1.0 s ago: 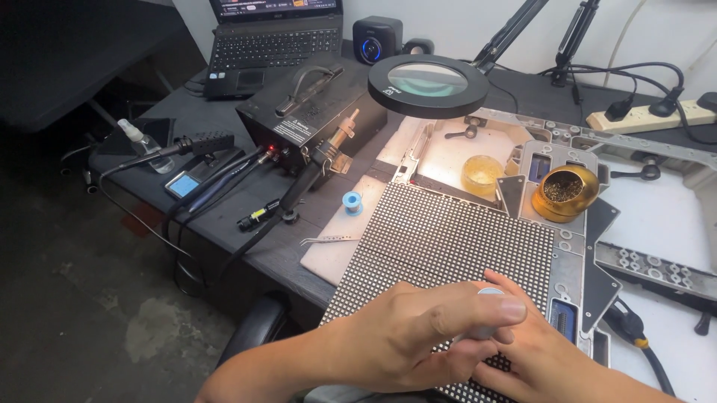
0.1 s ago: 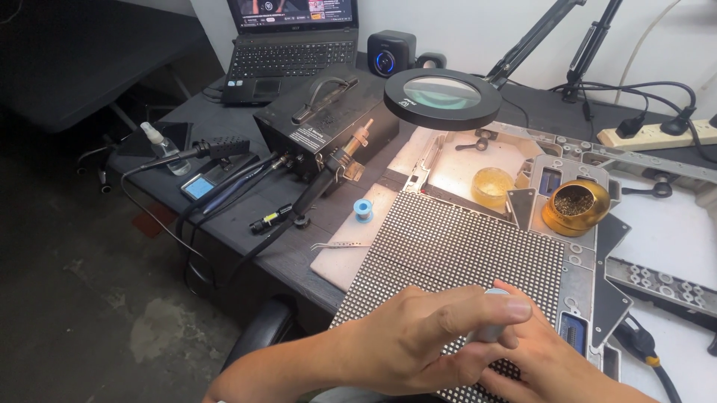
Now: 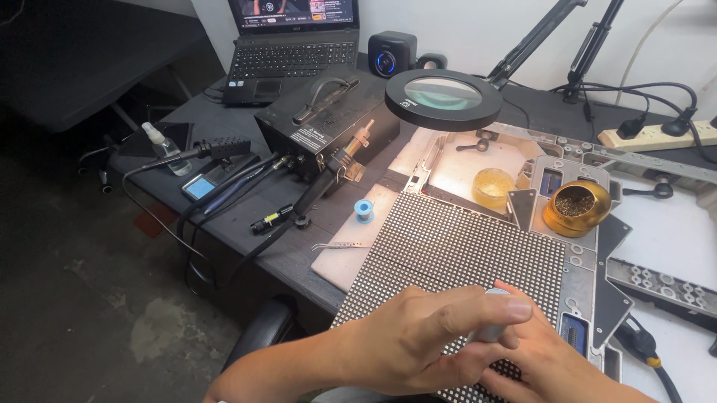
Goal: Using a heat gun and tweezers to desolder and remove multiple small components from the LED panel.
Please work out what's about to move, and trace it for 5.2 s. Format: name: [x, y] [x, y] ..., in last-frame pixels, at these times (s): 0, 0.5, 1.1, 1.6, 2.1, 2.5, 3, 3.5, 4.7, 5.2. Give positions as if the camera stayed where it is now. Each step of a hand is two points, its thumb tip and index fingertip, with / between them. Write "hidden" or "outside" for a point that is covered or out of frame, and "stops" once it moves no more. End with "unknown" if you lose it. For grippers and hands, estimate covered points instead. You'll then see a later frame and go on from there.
gray pen-style electric screwdriver: [488, 319] [486, 319] [411, 279] [251, 264] [208, 247] [277, 248] [444, 264] [493, 288] [530, 301] [541, 318]
left hand: [493, 354]/[515, 308] [488, 347]/[506, 291] [422, 308]/[403, 240] [267, 290]/[199, 207] [230, 263]/[166, 193] [300, 269]/[256, 188] [450, 296]/[447, 219] [493, 327]/[493, 248] [524, 334]/[536, 263] [553, 363]/[581, 318]
right hand: [479, 366]/[468, 353] [473, 371]/[457, 350] [469, 364]/[476, 362] [355, 180]/[368, 180] [317, 111]/[324, 116] [364, 181]/[339, 169] [493, 342]/[472, 304] [522, 344]/[509, 323] [527, 355]/[525, 350] [530, 365]/[514, 349]

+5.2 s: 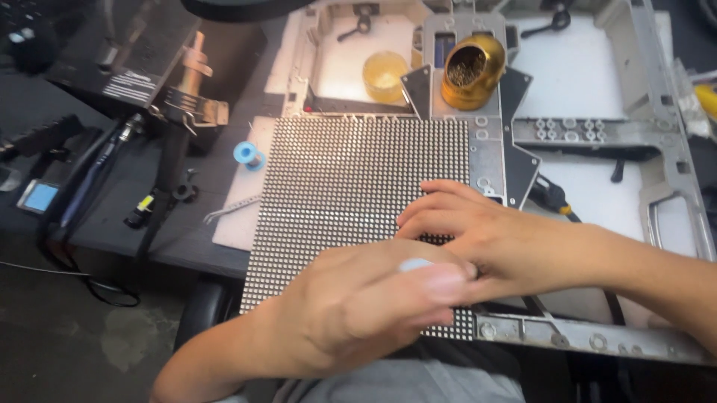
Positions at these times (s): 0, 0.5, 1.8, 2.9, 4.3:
gray pen-style electric screwdriver: [417, 274] [460, 330] [453, 330] [430, 304] [480, 303]
left hand: [446, 312]/[450, 276] [452, 350]/[489, 312] [452, 330]/[496, 297] [449, 306]/[431, 263] [489, 321]/[483, 271]
right hand: [435, 304]/[420, 285] [427, 326]/[398, 266] [448, 302]/[415, 267] [444, 317]/[441, 310] [429, 261]/[432, 243]

